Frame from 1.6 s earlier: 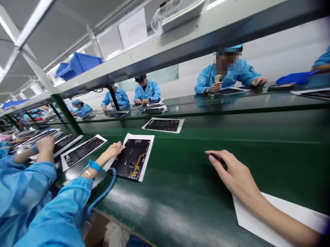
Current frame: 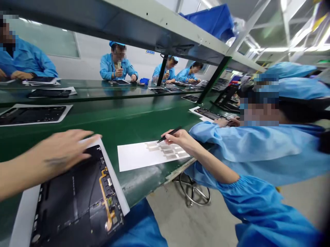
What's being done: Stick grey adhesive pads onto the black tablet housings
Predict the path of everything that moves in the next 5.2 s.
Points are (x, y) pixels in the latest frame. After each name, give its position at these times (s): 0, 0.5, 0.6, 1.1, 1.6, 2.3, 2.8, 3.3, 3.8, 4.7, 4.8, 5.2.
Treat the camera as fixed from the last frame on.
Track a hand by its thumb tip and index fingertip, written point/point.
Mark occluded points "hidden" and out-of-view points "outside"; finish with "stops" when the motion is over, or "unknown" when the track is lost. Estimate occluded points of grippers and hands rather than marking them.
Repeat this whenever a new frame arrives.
black tweezers: (169, 134) (161, 137) (159, 136) (160, 137) (152, 120) (97, 137) (96, 136) (95, 137) (97, 136) (93, 147) (93, 147) (107, 136)
black tablet housing on white liner: (48, 193) (88, 191) (88, 191) (88, 191) (76, 205) (79, 197) stops
grey adhesive pad: hidden hidden hidden (153, 148) (137, 134) (93, 154) (93, 154) (93, 154) (94, 154) (89, 155) (89, 155) (92, 154)
right hand: (164, 136)/(162, 139) (156, 137)/(156, 142) (155, 137)/(156, 143) (154, 137)/(157, 143) (144, 121)/(146, 124) (88, 136)/(101, 143) (87, 136)/(100, 143) (86, 136)/(100, 143) (88, 137)/(100, 143) (85, 150)/(87, 154) (85, 149)/(88, 154) (98, 137)/(103, 143)

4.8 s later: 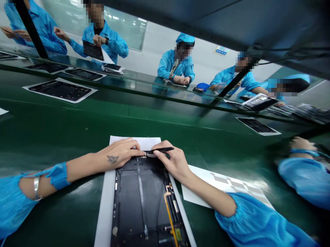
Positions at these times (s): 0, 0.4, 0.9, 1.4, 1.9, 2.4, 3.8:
black tweezers: (160, 150) (176, 144) (176, 144) (176, 145) (173, 145) (160, 146) (164, 156)
left hand: (133, 153)/(144, 155) (134, 153)/(145, 156) (132, 152)/(150, 156) (132, 152)/(149, 157) (130, 152)/(148, 155) (139, 153)/(151, 153) (136, 156)/(142, 158)
right hand: (154, 150)/(150, 154) (169, 142)/(166, 148) (171, 142)/(168, 147) (170, 142)/(168, 147) (169, 142)/(166, 148) (160, 147)/(157, 151) (161, 155)/(156, 158)

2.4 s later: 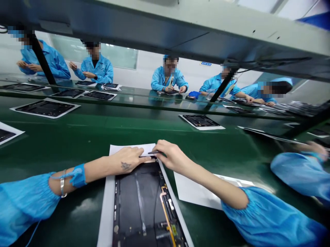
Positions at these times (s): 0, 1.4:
black tweezers: (156, 152) (161, 162)
left hand: (138, 161)/(149, 160) (135, 164)/(141, 166)
right hand: (155, 153)/(154, 157) (158, 161)/(154, 164)

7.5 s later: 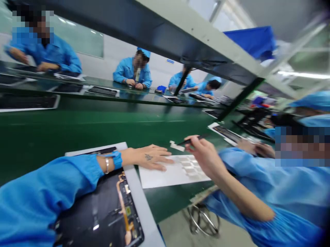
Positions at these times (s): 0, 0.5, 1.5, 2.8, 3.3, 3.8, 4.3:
black tweezers: (189, 141) (134, 140) (119, 140) (120, 140) (117, 148) (116, 152) (116, 152)
black tablet housing on white liner: (98, 206) (103, 211) (106, 205) stops
grey adhesive pad: (177, 146) (121, 156) (112, 157) (114, 158) (111, 159) (109, 159) (108, 159)
left hand: (165, 168)/(174, 162) (97, 155)/(97, 159) (95, 160)/(103, 163) (95, 161)/(108, 161) (94, 161)/(106, 162) (94, 162)/(105, 162) (96, 161)/(102, 163)
right hand: (190, 137)/(185, 141) (126, 137)/(128, 143) (110, 139)/(120, 149) (111, 141)/(119, 148) (109, 148)/(111, 154) (109, 155)/(107, 157) (108, 155)/(108, 158)

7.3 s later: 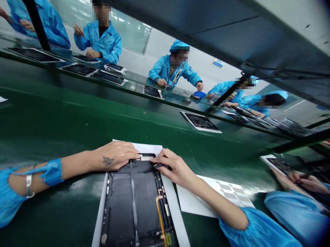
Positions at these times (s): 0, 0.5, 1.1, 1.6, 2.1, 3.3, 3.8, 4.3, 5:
black tweezers: (161, 165) (149, 159) (171, 151) (173, 147) (154, 147) hidden hidden outside (250, 199)
black tablet housing on white liner: (135, 204) (132, 208) (166, 215) (125, 93) (67, 84) stops
black tablet housing on white liner: (201, 122) (201, 122) (201, 122) (201, 122) (201, 122) (175, 109) (162, 134) (134, 182) (134, 182)
white backing sheet of grey pads: (214, 196) (214, 196) (214, 196) (214, 196) (214, 196) (214, 196) (214, 196) (214, 196) (200, 177)
left hand: (131, 157)/(138, 159) (132, 155)/(140, 160) (128, 146)/(125, 150) (104, 87)/(100, 82) (121, 124)/(124, 116) unknown
right hand: (156, 165)/(148, 163) (149, 159)/(141, 161) (167, 148)/(160, 148) (169, 142)/(162, 143) (159, 140)/(155, 141) (160, 114)/(161, 112) (186, 156)/(174, 147) outside/(285, 198) (246, 194)/(229, 194)

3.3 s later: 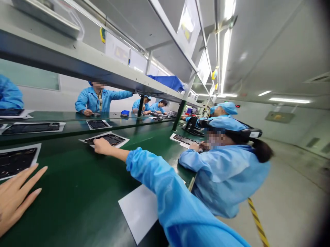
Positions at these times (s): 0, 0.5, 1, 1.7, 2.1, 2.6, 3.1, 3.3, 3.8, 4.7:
black tweezers: hidden hidden (189, 166) (171, 179) (168, 180) (171, 180) (153, 168) (104, 179) (98, 181) (96, 181)
black tablet housing on white liner: (106, 140) (98, 172) outside outside outside outside outside outside outside outside
grey adhesive pad: hidden hidden hidden hidden hidden (167, 194) (142, 181) (91, 209) (86, 209) (87, 212)
white backing sheet of grey pads: (144, 206) (144, 206) (144, 206) (146, 188) (141, 191) (141, 190) (149, 189) stops
right hand: (96, 149)/(96, 147) (102, 195)/(95, 191) (186, 163)/(177, 167) (166, 178)/(165, 184) (163, 179)/(164, 186) (167, 177)/(168, 185) (152, 164)/(149, 168) (96, 180)/(100, 188) (88, 182)/(100, 192) (86, 185)/(95, 194)

